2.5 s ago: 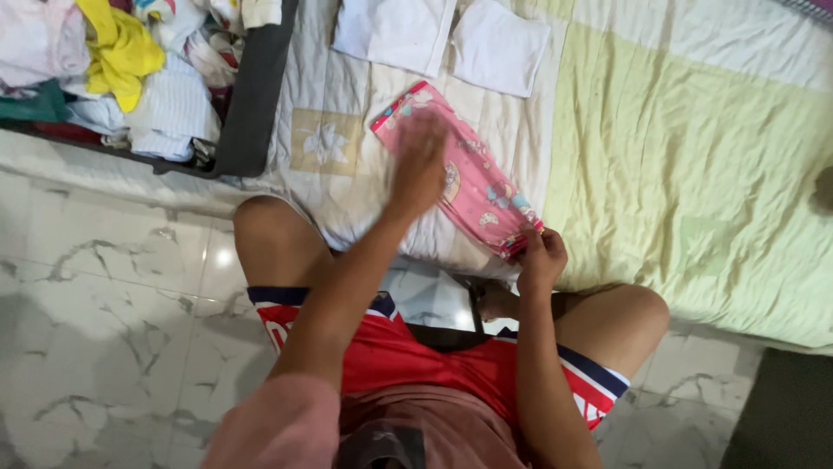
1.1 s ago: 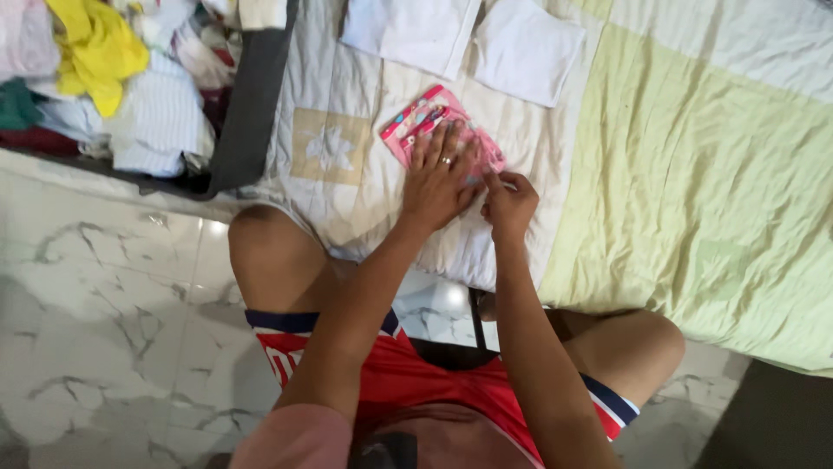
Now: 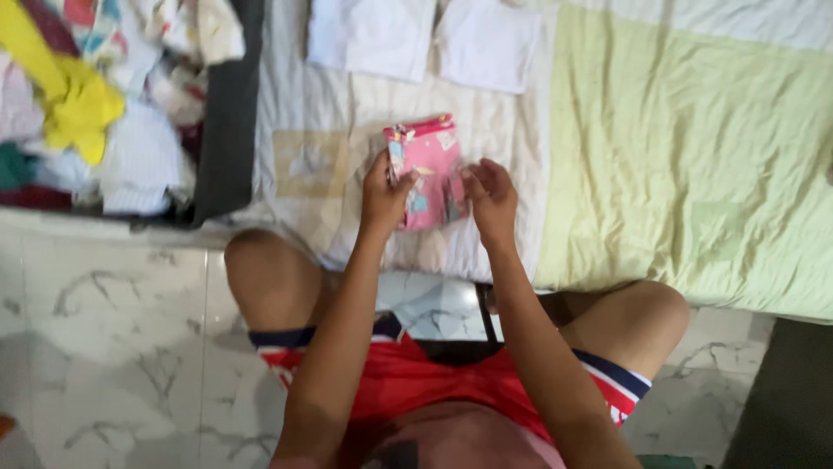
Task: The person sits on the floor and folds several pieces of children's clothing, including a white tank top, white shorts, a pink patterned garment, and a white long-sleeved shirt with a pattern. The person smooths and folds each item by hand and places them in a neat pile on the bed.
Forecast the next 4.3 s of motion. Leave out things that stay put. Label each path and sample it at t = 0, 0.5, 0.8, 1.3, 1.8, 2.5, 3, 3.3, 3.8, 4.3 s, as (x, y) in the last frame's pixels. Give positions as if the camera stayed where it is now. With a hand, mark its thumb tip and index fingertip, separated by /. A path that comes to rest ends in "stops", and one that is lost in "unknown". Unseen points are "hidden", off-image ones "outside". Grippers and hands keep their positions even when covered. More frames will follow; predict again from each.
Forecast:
pink patterned garment: (426, 169) (637, 62) (634, 28) (615, 36) (593, 53) stops
white patterned long-sleeved shirt: (198, 23) (198, 23) (198, 23) (198, 23) (198, 23) (198, 23) (395, 190) (491, 202) (496, 198) (486, 198)
left hand: (417, 175)/(405, 148) (607, 55)/outside (582, 71)/(573, 55) (561, 90)/(554, 87) (493, 173)/(494, 166) (274, 71)/(209, 29) (536, 263)/(548, 236) (487, 279)/(466, 242) (454, 162)/(456, 166) (450, 208)/(438, 185)
right hand: (471, 176)/(480, 164) (654, 90)/(654, 73) (638, 78)/(633, 74) (623, 90)/(620, 92) (554, 200)/(543, 200) (472, 197)/(467, 196) (480, 196)/(457, 189) (526, 207)/(515, 169) (536, 226)/(538, 191) (506, 209)/(517, 180)

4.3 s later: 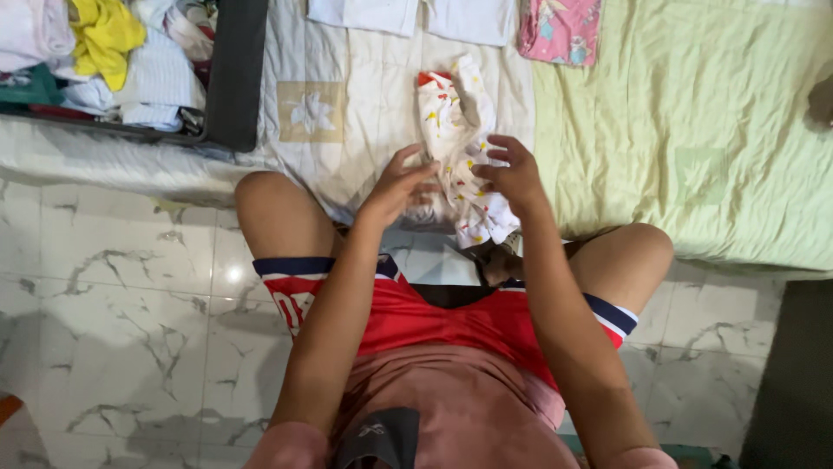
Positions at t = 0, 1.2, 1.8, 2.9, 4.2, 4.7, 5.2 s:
white patterned long-sleeved shirt: (462, 156) (457, 153) (429, 122) (447, 152) (459, 123) stops
left hand: (428, 166)/(419, 150) (390, 117)/(377, 119) (336, 65)/(330, 63) (378, 177)/(369, 146) (447, 197)/(440, 185) (439, 207)/(440, 190) (512, 202)/(509, 183)
right hand: (481, 167)/(492, 140) (512, 107)/(518, 101) (559, 125)/(567, 124) (560, 187)/(562, 182) (552, 196)/(552, 189) (555, 203)/(571, 188) (547, 204)/(559, 188)

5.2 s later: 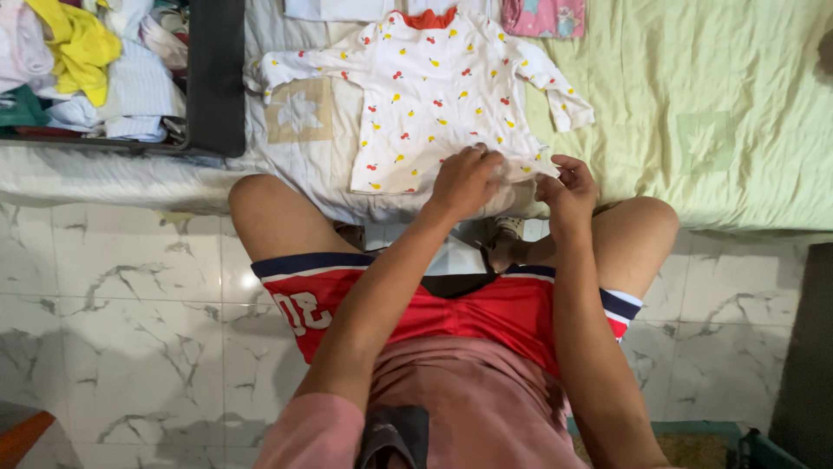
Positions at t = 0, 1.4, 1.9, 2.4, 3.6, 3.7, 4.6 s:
white patterned long-sleeved shirt: (440, 104) (481, 139) (484, 144) (497, 149) (509, 164) (510, 171) (513, 171)
left hand: (504, 180)/(498, 160) (529, 198)/(523, 173) (546, 206)/(544, 190) (471, 159)/(469, 153) (497, 125)/(492, 114) (505, 122)/(502, 115) (504, 145)/(491, 144)
right hand: (543, 178)/(554, 160) (505, 140)/(491, 136) (484, 131)/(469, 128) (488, 119)/(474, 112) (503, 117)/(486, 106) (501, 115)/(485, 104) (499, 123)/(483, 115)

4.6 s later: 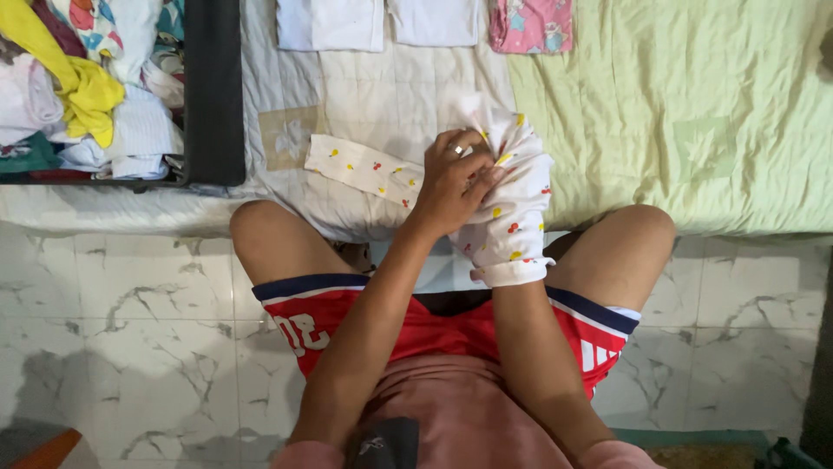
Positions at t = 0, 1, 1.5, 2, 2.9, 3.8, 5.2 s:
white patterned long-sleeved shirt: (505, 193) (493, 199) (503, 188) (432, 160) (429, 125) (422, 123) (430, 128)
left hand: (495, 168)/(481, 167) (463, 143)/(463, 154) (469, 177)/(441, 145) (367, 71)/(361, 82) (521, 166)/(508, 147) (481, 167)/(472, 151) (410, 161)/(402, 192)
right hand: (490, 146)/(474, 138) (477, 163)/(464, 155) (476, 151)/(466, 141) (515, 172)/(506, 167) (551, 165)/(553, 145) (501, 169)/(500, 163) (577, 167)/(585, 154)

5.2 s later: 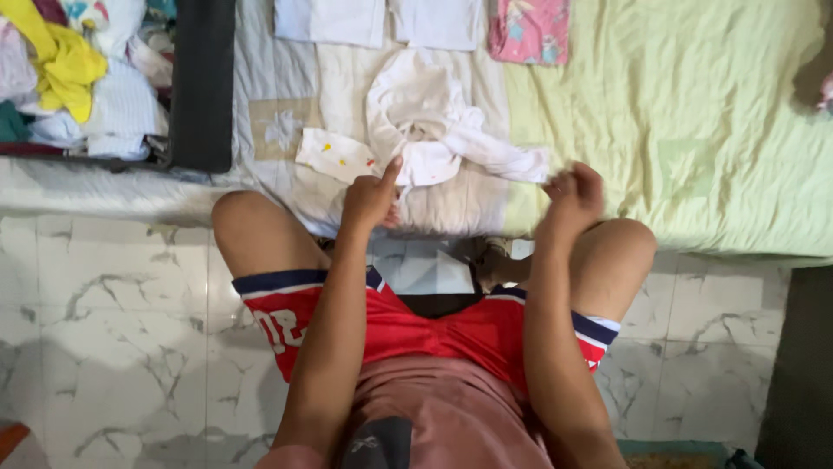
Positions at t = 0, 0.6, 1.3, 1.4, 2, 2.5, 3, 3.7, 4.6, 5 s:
white patterned long-sleeved shirt: (423, 120) (447, 137) (471, 151) (472, 152) (484, 163) (471, 187) (490, 175) (498, 173) (484, 171) (502, 170)
left hand: (401, 152)/(391, 183) (505, 193)/(523, 161) (441, 190)/(436, 151) (440, 191)/(449, 156) (426, 157)/(417, 135) (448, 144)/(437, 128) (458, 163)/(455, 159) (462, 168)/(457, 159) (461, 141)/(459, 136) (482, 145)/(473, 146)
right hand: (565, 167)/(574, 155) (448, 131)/(433, 120) (461, 126)/(448, 114) (465, 123)/(452, 111) (488, 144)/(477, 133) (449, 147)/(437, 139) (465, 139)/(452, 132) (489, 134)/(473, 129) (470, 134)/(456, 127) (480, 138)/(468, 129)

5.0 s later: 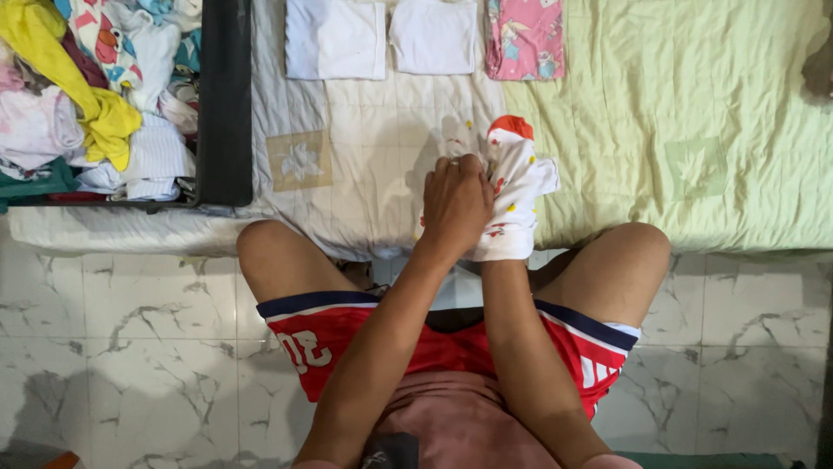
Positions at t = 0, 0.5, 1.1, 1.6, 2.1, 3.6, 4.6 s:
white patterned long-sleeved shirt: (505, 195) (517, 189) (508, 195) (510, 200) (506, 188) (498, 203) (442, 166)
left hand: (484, 174)/(476, 175) (477, 211)/(478, 208) (480, 171)/(478, 167) (486, 186)/(476, 184) (477, 170)/(467, 167) (457, 169)/(456, 166) (391, 120)/(394, 117)
right hand: (483, 166)/(471, 158) (512, 155)/(500, 146) (491, 163)/(481, 151) (493, 172)/(485, 158) (495, 163)/(487, 148) (480, 178)/(480, 154) (459, 195)/(456, 164)

